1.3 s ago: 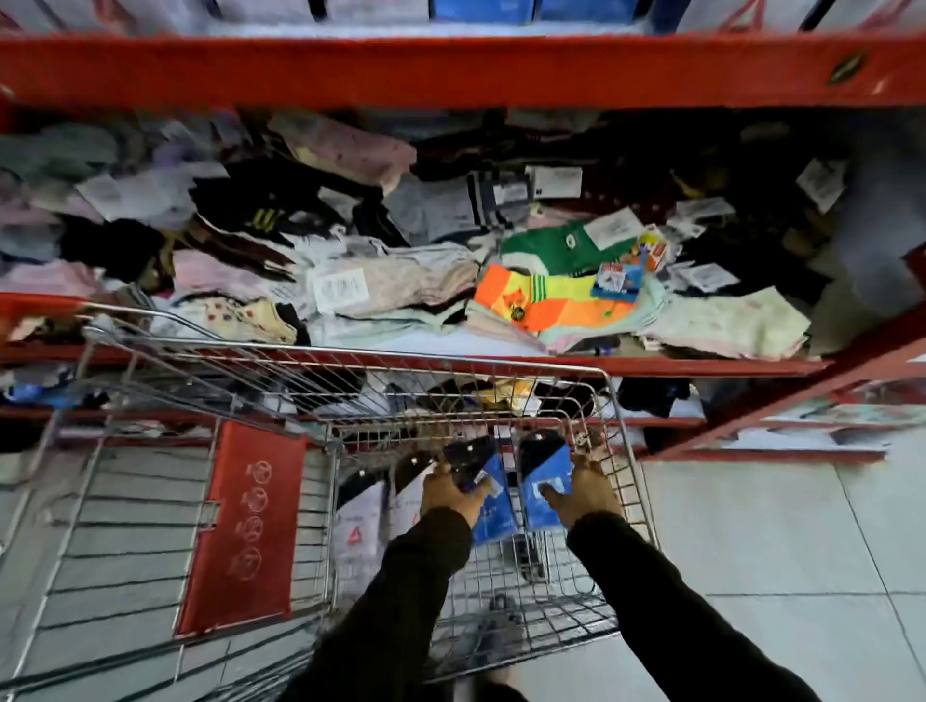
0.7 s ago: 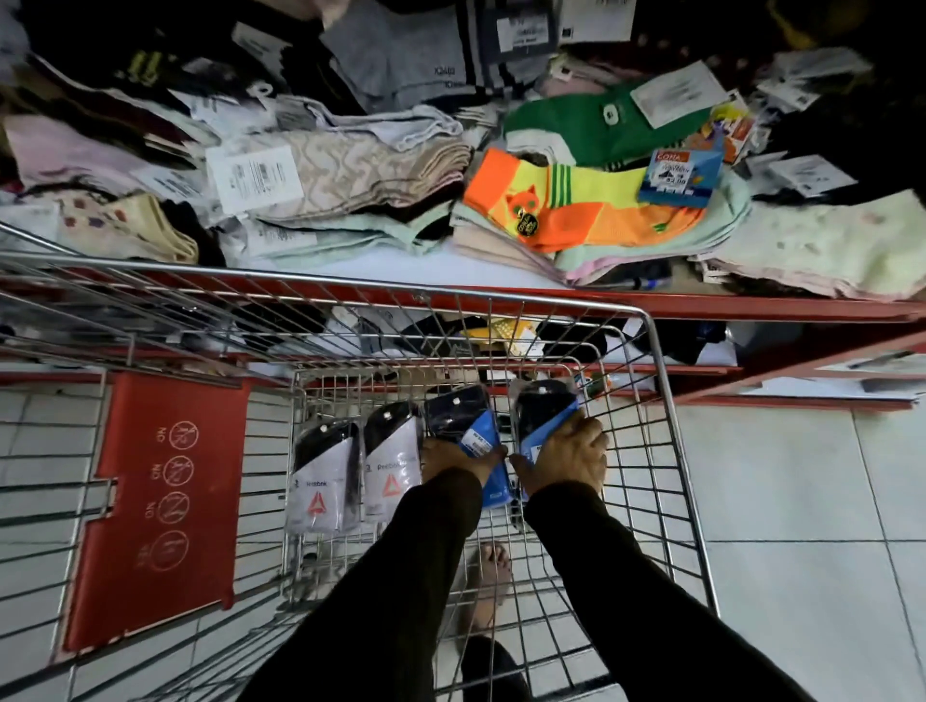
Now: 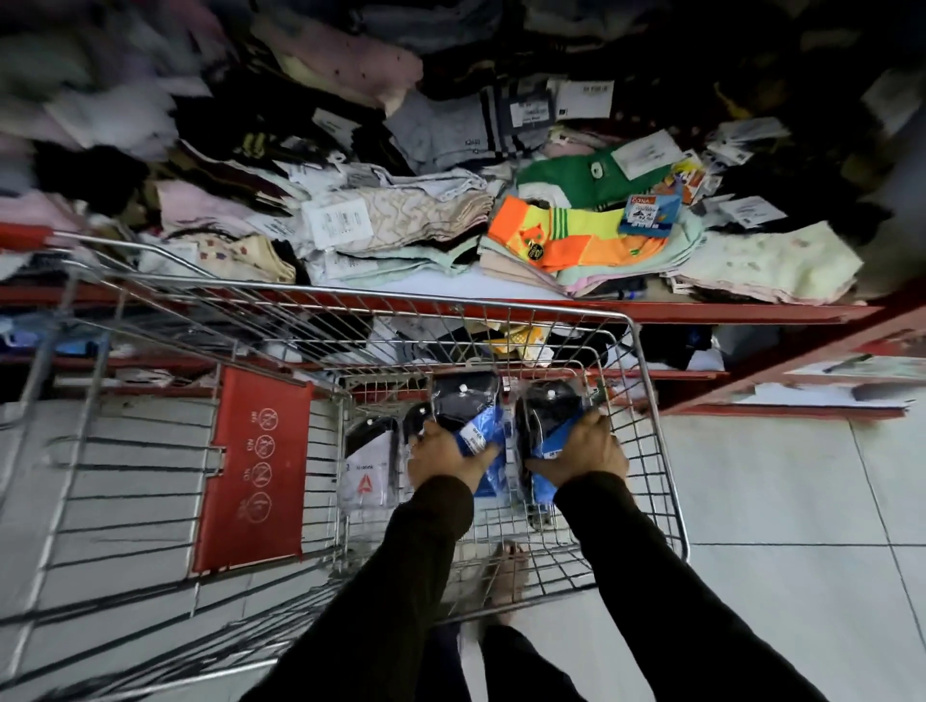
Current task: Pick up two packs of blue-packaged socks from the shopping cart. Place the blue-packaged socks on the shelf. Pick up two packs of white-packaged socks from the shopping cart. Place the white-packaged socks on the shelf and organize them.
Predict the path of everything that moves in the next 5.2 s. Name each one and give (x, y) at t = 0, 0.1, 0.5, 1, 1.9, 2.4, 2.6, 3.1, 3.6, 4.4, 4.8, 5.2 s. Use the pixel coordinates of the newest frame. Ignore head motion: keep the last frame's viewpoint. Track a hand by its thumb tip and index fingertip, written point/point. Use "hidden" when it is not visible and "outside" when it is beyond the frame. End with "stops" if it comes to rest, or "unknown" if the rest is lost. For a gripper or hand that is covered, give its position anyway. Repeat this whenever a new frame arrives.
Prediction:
blue and black sock pack: (472, 430) (465, 423) (454, 317) outside outside outside stops
blue and black sock pack: (551, 434) (558, 428) (610, 309) outside outside outside stops
white and black Reebok sock pack: (369, 463) (369, 463) (369, 463) (369, 463) (369, 463) (369, 463) (369, 463) (369, 463) (368, 451) (358, 442) (291, 373) outside
white and black Reebok sock pack: (415, 431) (415, 431) (415, 431) (415, 431) (415, 431) (415, 431) (415, 431) (415, 431) (422, 439) (444, 438) (419, 365) (410, 87)
left hand: (500, 441)/(433, 426) (494, 440)/(425, 418) (499, 370)/(380, 306) outside outside outside (450, 121)/(411, 38) (354, 411)/(330, 380) (386, 462)/(343, 455) (386, 453)/(342, 448) (340, 402)/(277, 378) (146, 150)/(7, 89)
right hand: (524, 461)/(594, 414) (523, 456)/(608, 402) (561, 374)/(693, 314) outside outside outside (545, 112)/(586, 66) (419, 408)/(462, 371) (399, 467)/(456, 425) (410, 462)/(478, 422) (357, 417)/(487, 337) (288, 184)/(479, 55)

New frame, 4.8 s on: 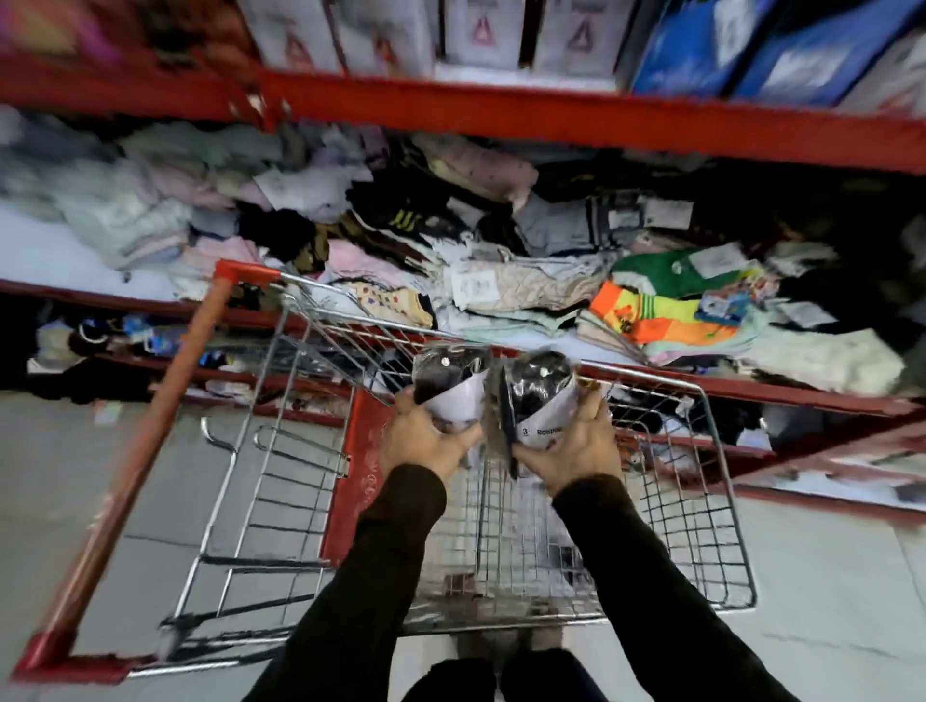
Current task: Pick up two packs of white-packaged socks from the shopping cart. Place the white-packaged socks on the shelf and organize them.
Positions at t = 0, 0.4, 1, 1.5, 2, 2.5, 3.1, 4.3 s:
white and black Reebok sock pack: (451, 398) (426, 196) outside outside outside stops
white and black Reebok sock pack: (538, 405) (594, 217) outside (590, 12) (576, 11) stops
left hand: (486, 425)/(429, 401) (480, 253)/(386, 207) outside (520, 40)/outside (481, 24)/outside (474, 1)/outside outside (657, 3)/outside
right hand: (500, 439)/(599, 389) (536, 275)/(662, 213) (549, 9)/outside (574, 58)/outside (604, 42)/outside (597, 50)/outside (809, 23)/outside outside

